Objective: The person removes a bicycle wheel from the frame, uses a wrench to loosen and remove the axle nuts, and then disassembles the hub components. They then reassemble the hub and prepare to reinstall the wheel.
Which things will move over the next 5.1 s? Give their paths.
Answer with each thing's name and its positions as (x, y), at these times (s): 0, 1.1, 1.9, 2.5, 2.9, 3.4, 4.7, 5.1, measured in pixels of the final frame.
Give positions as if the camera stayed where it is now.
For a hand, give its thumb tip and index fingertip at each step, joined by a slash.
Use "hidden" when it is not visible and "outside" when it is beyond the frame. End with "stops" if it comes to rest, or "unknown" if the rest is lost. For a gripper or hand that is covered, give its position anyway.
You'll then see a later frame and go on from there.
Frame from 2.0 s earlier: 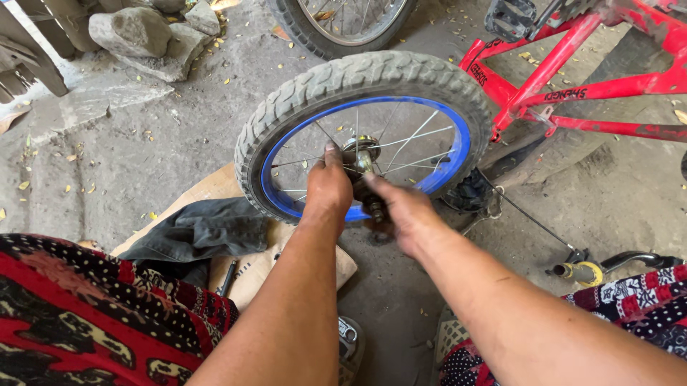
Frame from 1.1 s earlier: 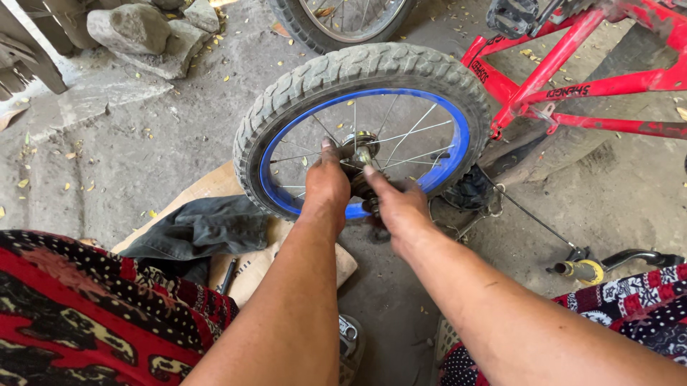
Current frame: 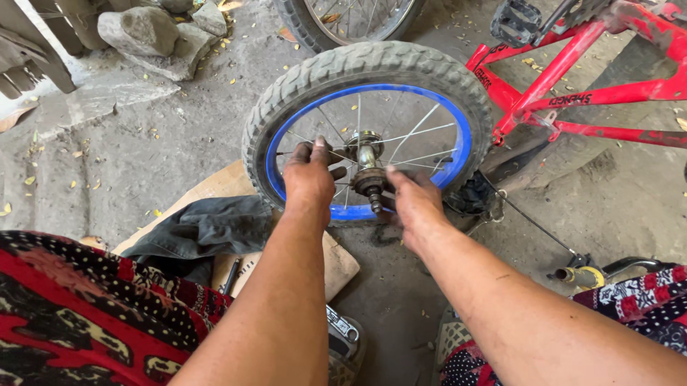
right hand: (391, 168)/(390, 172) (408, 166)/(415, 185) (414, 170)/(406, 183) (435, 165)/(430, 176) (376, 248)/(376, 258) (383, 164)/(369, 182) (391, 167)/(382, 183) (402, 170)/(391, 184)

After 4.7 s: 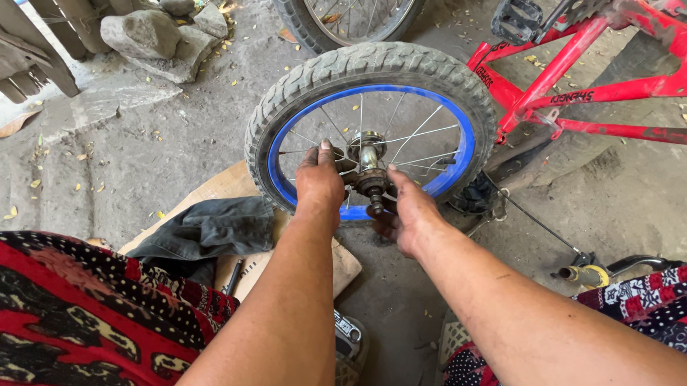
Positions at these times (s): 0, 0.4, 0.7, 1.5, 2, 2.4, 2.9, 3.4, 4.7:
small bicycle wheel with blue rim: (370, 146) (369, 145) (369, 146) (368, 145) (367, 145) (369, 148) (367, 146) (365, 143) (355, 131)
left hand: (325, 140)/(322, 145) (325, 140)/(325, 144) (324, 140)/(330, 145) (325, 142)/(329, 147) (323, 143)/(331, 148) (325, 146)/(331, 150) (323, 143)/(329, 148) (374, 180)/(340, 165) (389, 148)/(335, 151)
right hand: (390, 167)/(381, 184) (401, 171)/(391, 185) (415, 172)/(403, 182) (379, 192)/(374, 198) (410, 179)/(406, 179) (431, 169)/(427, 171) (411, 198)/(417, 204) (386, 181)/(383, 176) (384, 197)/(375, 204)

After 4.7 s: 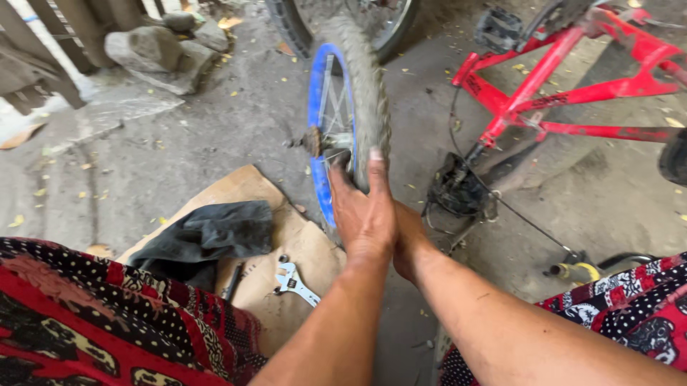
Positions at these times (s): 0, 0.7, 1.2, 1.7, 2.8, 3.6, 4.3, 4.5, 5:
small bicycle wheel with blue rim: (348, 137) (323, 164) (311, 204) (311, 206) (307, 187) (287, 178) stops
silver adjustable wrench: (303, 291) (303, 291) (303, 291) (303, 291) (303, 291) (301, 300) (304, 297) (299, 299) (333, 335)
left hand: (379, 152)/(328, 157) (256, 161)/(273, 171) (235, 207)/(220, 228) (243, 215)/(213, 210) (233, 211)/(243, 214) (268, 300)/(265, 285) (286, 268)/(270, 261) (273, 263)/(262, 264) (291, 250)/(283, 265)
right hand: (377, 201)/(368, 207) (389, 207)/(387, 222) (355, 234)/(376, 219) (333, 215)/(338, 224) (312, 294)/(314, 291) (296, 293)/(295, 280) (294, 307)/(308, 291) (298, 301)/(301, 290) (293, 262)/(292, 256)

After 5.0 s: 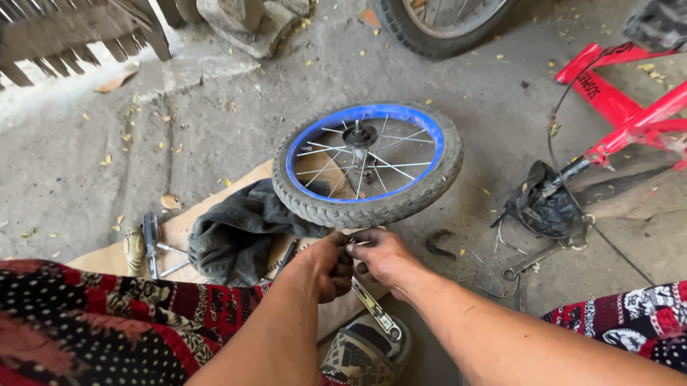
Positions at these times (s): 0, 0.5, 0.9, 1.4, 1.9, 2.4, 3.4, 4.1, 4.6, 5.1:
small bicycle wheel with blue rim: (366, 159) (355, 156) (389, 180) (403, 218) (400, 219) stops
small metal axle nut: (350, 242) hidden hidden hidden (438, 210) (424, 215) stops
left hand: (346, 234)/(337, 250) (347, 190)/(350, 218) (361, 230)/(351, 248) (350, 250)/(308, 240) (413, 201)/(393, 196) (400, 214)/(387, 223) (403, 216)/(393, 215) stops
right hand: (348, 248)/(347, 241) (435, 186)/(428, 192) (464, 231)/(446, 235) (424, 252)/(428, 249) (438, 212)/(445, 200) (426, 220)/(434, 209) (425, 215)/(435, 211) (424, 214)/(441, 210) (420, 215)/(447, 216) (420, 216)/(443, 208)

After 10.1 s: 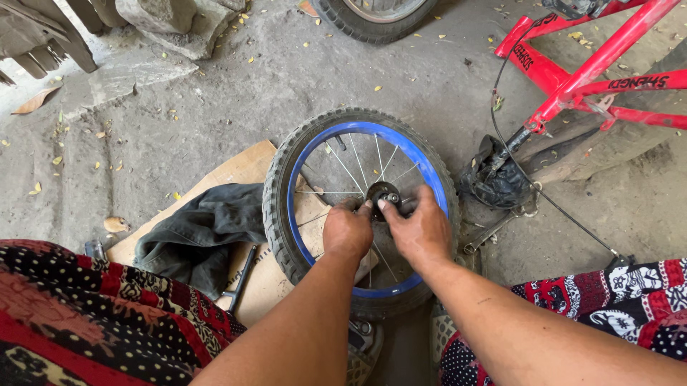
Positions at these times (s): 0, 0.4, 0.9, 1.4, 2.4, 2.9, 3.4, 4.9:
left hand: (369, 203)/(357, 202) (370, 204)/(358, 203) (369, 205)/(358, 204) (369, 205)/(357, 204) (369, 204)/(357, 203) (369, 207)/(356, 205) (366, 215)/(345, 206) (324, 258)/(334, 268)
right hand: (384, 204)/(407, 196) (385, 204)/(401, 196) (386, 204)/(403, 202) (386, 204)/(398, 200) (386, 205)/(401, 198) (385, 206)/(401, 204) (385, 212)/(413, 205) (347, 249)/(382, 233)

